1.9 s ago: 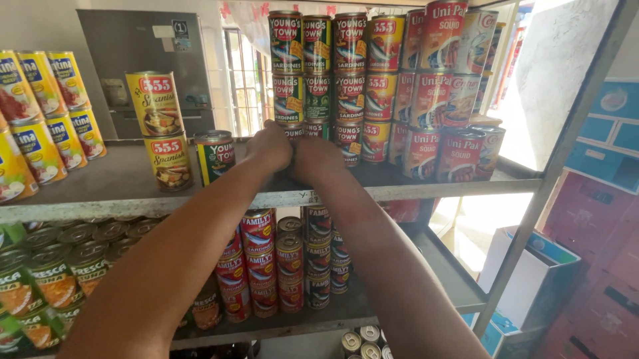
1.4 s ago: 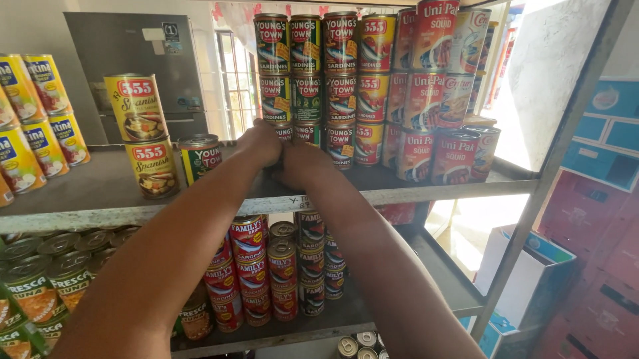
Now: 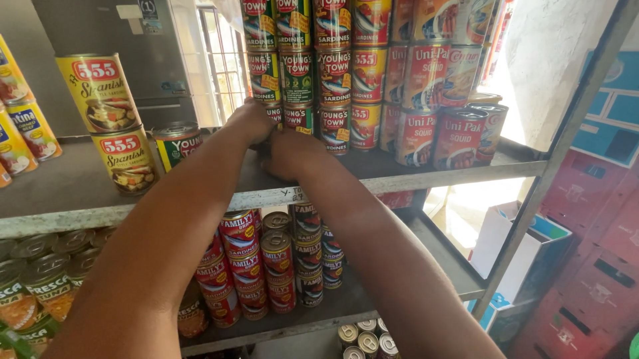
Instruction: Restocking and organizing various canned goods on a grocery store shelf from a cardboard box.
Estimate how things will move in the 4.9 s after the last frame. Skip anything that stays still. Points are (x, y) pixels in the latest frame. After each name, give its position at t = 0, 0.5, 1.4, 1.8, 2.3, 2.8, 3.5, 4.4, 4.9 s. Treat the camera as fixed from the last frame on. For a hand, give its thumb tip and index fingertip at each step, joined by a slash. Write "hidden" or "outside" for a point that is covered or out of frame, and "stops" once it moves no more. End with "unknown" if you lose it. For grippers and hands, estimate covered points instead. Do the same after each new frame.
green Young's Town sardine can: hidden hidden hidden hidden hidden hidden (407, 243) (425, 252) (415, 268)
green Young's Town sardine can: hidden hidden hidden hidden hidden hidden (384, 231) (393, 257) (351, 280)
left hand: (276, 120)/(254, 108) (272, 121)/(250, 107) (273, 121)/(230, 88) (264, 118)/(268, 117) (278, 190)/(275, 162) (383, 267)/(373, 227) (390, 262)/(388, 226) (397, 265)/(387, 249) (367, 298)/(346, 257)
right hand: (265, 166)/(273, 148) (264, 166)/(274, 145) (268, 166)/(275, 144) (265, 153)/(273, 145) (282, 204)/(284, 188) (381, 240)/(382, 232) (400, 258)/(424, 232) (407, 250)/(436, 239) (394, 269)/(418, 254)

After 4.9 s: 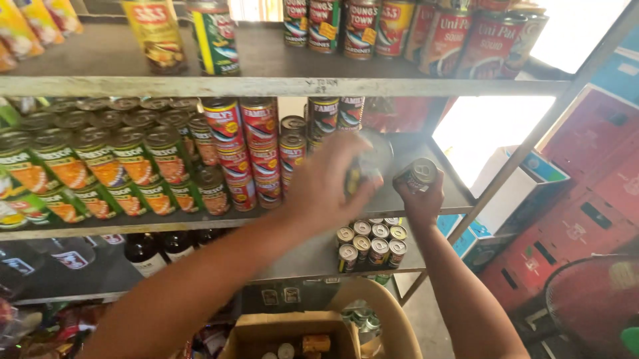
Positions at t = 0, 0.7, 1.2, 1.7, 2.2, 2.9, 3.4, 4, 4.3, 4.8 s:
green Young's Town sardine can: (215, 40) (215, 40) (215, 40) (215, 40) (222, 40) (255, 46) (258, 42) (260, 42) (257, 41) (253, 42)
green Young's Town sardine can: (417, 178) (346, 47) outside outside outside outside outside outside outside outside
green Young's Town sardine can: (365, 165) (253, 25) (235, 25) (215, 20) (195, 15) (195, 6) outside outside outside outside
left hand: (377, 180)/(364, 145) (274, 22)/outside (262, 32)/outside (259, 40)/outside (228, 18)/outside (219, 36)/outside outside outside outside (253, 18)/(242, 5)
right hand: (398, 178)/(422, 167) (323, 69)/(353, 33) outside outside (229, 8)/(234, 3) (245, 15)/(265, 4) (246, 10)/outside (242, 10)/(260, 1) (241, 8)/(256, 3) (245, 42)/outside

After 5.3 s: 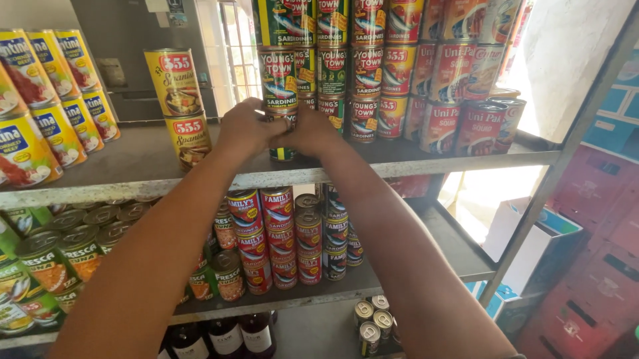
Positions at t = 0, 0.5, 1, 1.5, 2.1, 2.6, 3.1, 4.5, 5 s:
green Young's Town sardine can: (283, 136) (279, 124) (274, 114) (278, 110) (278, 107) (280, 106) (280, 114) hidden hidden
green Young's Town sardine can: (279, 80) (274, 75) (268, 67) (270, 67) (270, 64) (272, 65) (273, 71) hidden hidden
green Young's Town sardine can: (277, 20) (267, 14) (261, 13) (261, 15) (262, 13) (262, 14) (268, 38) hidden hidden
green Young's Town sardine can: hidden hidden hidden hidden hidden hidden hidden (365, 216) (377, 226)
left hand: (286, 127)/(264, 113) (286, 115)/(264, 108) (282, 103)/(255, 95) (280, 101)/(253, 93) (281, 100)/(256, 91) (281, 98)/(262, 94) (267, 125)/(275, 98) (369, 274)/(374, 249) (372, 274)/(371, 266)
right hand: (267, 148)/(289, 103) (280, 152)/(299, 132) (287, 148)/(304, 141) (290, 148)/(304, 143) (291, 148)/(306, 141) (291, 148)/(306, 141) (293, 144)/(302, 132) (372, 246)/(379, 211) (366, 235)/(381, 221)

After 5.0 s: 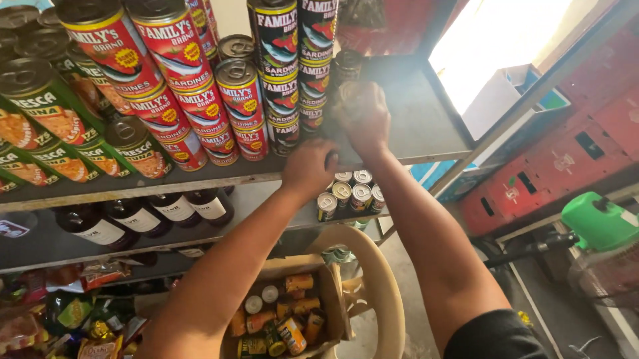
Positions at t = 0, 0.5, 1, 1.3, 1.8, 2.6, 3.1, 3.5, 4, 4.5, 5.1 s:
green Young's Town sardine can: (348, 66) (352, 76) (354, 72) (375, 90) (391, 154) outside outside outside hidden hidden hidden
green Young's Town sardine can: (350, 100) (396, 116) (403, 121) (416, 121) (443, 145) outside outside outside outside stops
green Young's Town sardine can: (326, 206) (326, 206) (326, 206) (326, 206) (326, 206) (326, 206) (326, 206) (326, 206) (326, 206) (326, 206) (337, 217)
left hand: (337, 159)/(336, 150) (367, 110)/(350, 77) (371, 84)/(331, 61) (388, 105)/(359, 84) (399, 172)/(377, 129) outside outside outside outside (178, 174)/(156, 147) (324, 240)/(322, 221)
right hand: (336, 110)/(357, 93) (383, 120)/(419, 95) (384, 126)/(418, 108) (396, 120)/(426, 108) (426, 138)/(452, 129) unknown

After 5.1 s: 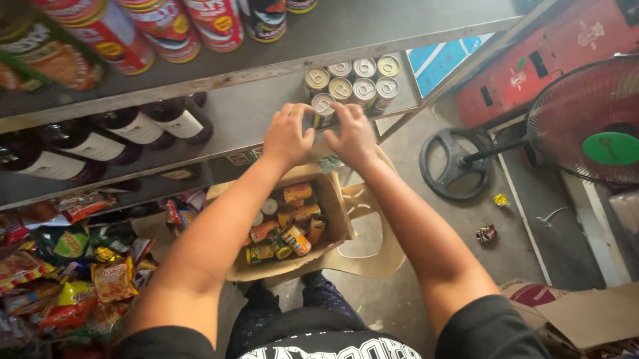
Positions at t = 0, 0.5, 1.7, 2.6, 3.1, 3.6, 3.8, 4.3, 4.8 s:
green Young's Town sardine can: (321, 110) (308, 125) outside hidden hidden hidden hidden hidden hidden
right hand: (327, 132)/(332, 104) (322, 144)/(317, 128) unknown

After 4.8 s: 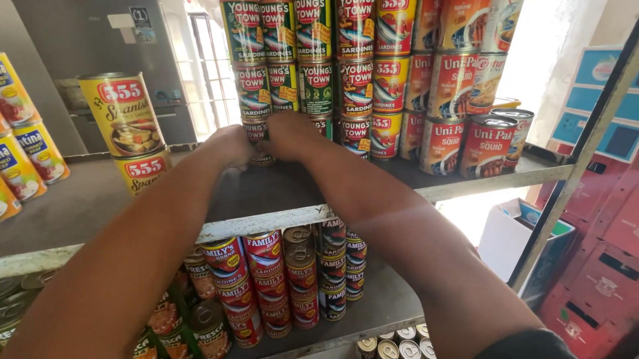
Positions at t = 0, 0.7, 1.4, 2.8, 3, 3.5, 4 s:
green Young's Town sardine can: (366, 349) (366, 349) (366, 349) (365, 330) (365, 333) outside (347, 338)
green Young's Town sardine can: (388, 352) (388, 352) (388, 352) (382, 335) (383, 338) outside (391, 347)
left hand: (264, 154)/(249, 155) (249, 157)/(243, 151) unknown
right hand: (261, 148)/(273, 135) (264, 149)/(274, 144) (320, 194)/(318, 189) (392, 356)/(379, 324) (392, 350)/(379, 333) outside/(379, 358) outside/(395, 339)

